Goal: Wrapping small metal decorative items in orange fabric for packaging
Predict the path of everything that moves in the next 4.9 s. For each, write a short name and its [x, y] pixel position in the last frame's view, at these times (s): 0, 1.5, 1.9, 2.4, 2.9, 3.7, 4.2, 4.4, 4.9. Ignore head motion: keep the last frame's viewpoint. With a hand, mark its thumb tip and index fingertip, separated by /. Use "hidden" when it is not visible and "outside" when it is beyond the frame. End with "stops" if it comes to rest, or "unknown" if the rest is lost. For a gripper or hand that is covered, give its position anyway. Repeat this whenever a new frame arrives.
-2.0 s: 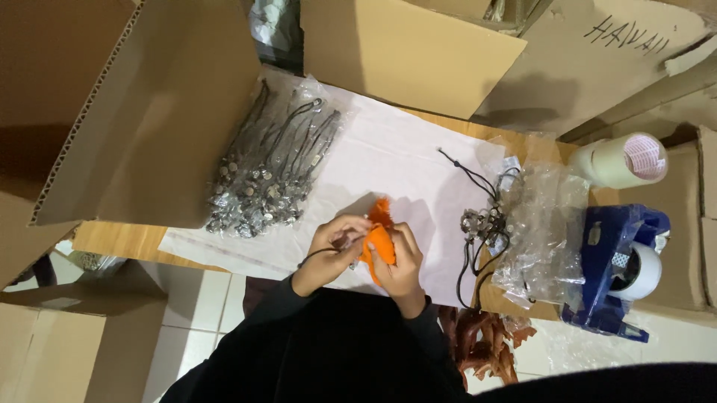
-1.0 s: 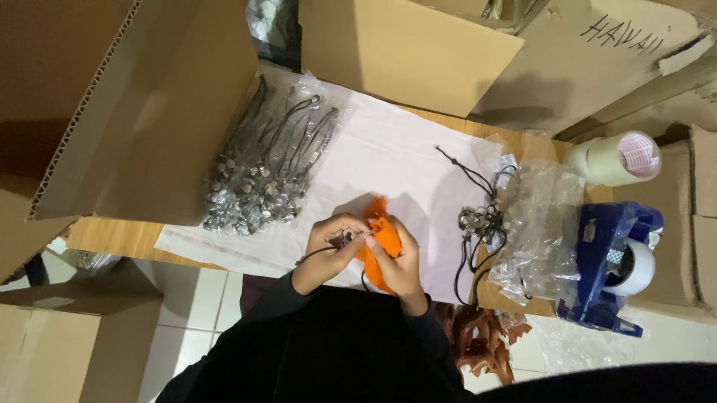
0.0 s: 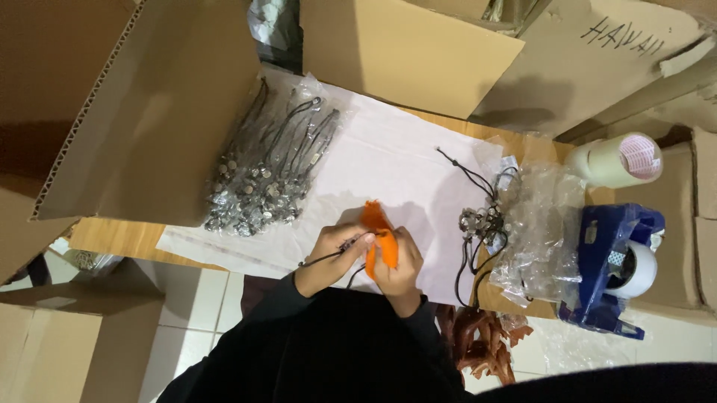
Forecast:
orange cloth: [381, 240] [401, 250] [380, 235] [383, 239] [393, 244] [400, 248] [379, 239] [384, 242] [385, 242]
black cord necklace with metal beads: [351, 243] [358, 240] [347, 239] [351, 236] [361, 236] [369, 241] [352, 233] [363, 231] [362, 236]
left hand: [371, 238]/[376, 240] [373, 240]/[375, 237] [367, 236]/[365, 235] [368, 234]/[360, 229] [369, 233]/[366, 227] [367, 238]/[365, 237] [366, 228]/[363, 223] [373, 236]/[376, 222] [371, 236]/[380, 226]
right hand: [377, 239]/[380, 239] [429, 234]/[415, 237] [377, 243]/[372, 216] [380, 234]/[382, 230] [401, 247]/[399, 217] [435, 246]/[417, 232] [369, 241]/[372, 226] [383, 237]/[378, 235] [389, 232]/[396, 211]

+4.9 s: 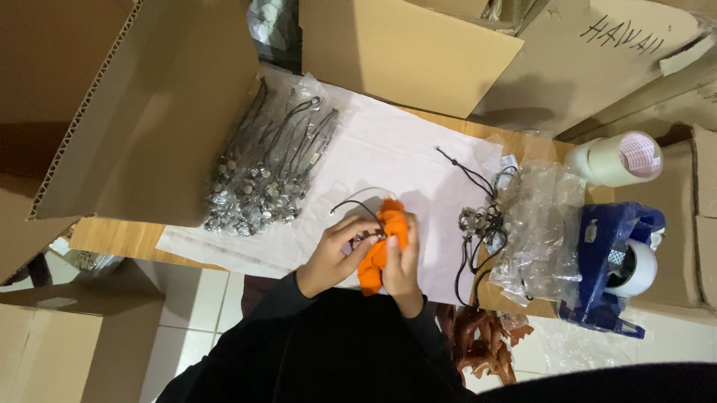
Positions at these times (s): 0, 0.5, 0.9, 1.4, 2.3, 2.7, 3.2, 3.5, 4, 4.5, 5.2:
orange cloth: [385, 241] [389, 249] [395, 248] [401, 251] [424, 201] stops
black cord necklace with metal beads: [363, 235] [362, 239] [356, 238] [345, 244] [338, 246] [342, 266] [343, 272] [341, 273] [335, 268] [353, 331] [400, 223]
left hand: [371, 235]/[380, 225] [382, 239]/[382, 229] [364, 226]/[365, 229] [329, 217]/[322, 230] [326, 247]/[325, 246] [357, 273]/[357, 265] [345, 244]/[344, 243] [317, 252]/[321, 234] [309, 255]/[313, 252] [304, 337]/[312, 324] [395, 201]/[404, 195]
right hand: [389, 231]/[396, 210] [404, 226]/[396, 235] [447, 224]/[430, 250] [480, 243]/[451, 264] [358, 243]/[359, 237] [347, 267]/[349, 255] [367, 242]/[366, 223] [368, 237]/[367, 232] [362, 245]/[364, 236] [420, 292]/[420, 293] [415, 205]/[408, 191]

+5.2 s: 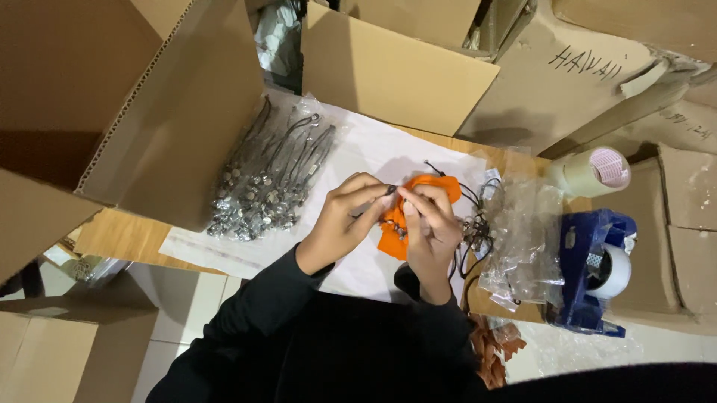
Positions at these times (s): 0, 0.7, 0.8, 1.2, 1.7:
black cord necklace with metal beads: [393, 218] [393, 196] stops
right hand: [407, 203]/[400, 190] [395, 199]/[396, 186] [393, 200]/[391, 189] [390, 201]/[397, 198] [398, 196]/[397, 190]

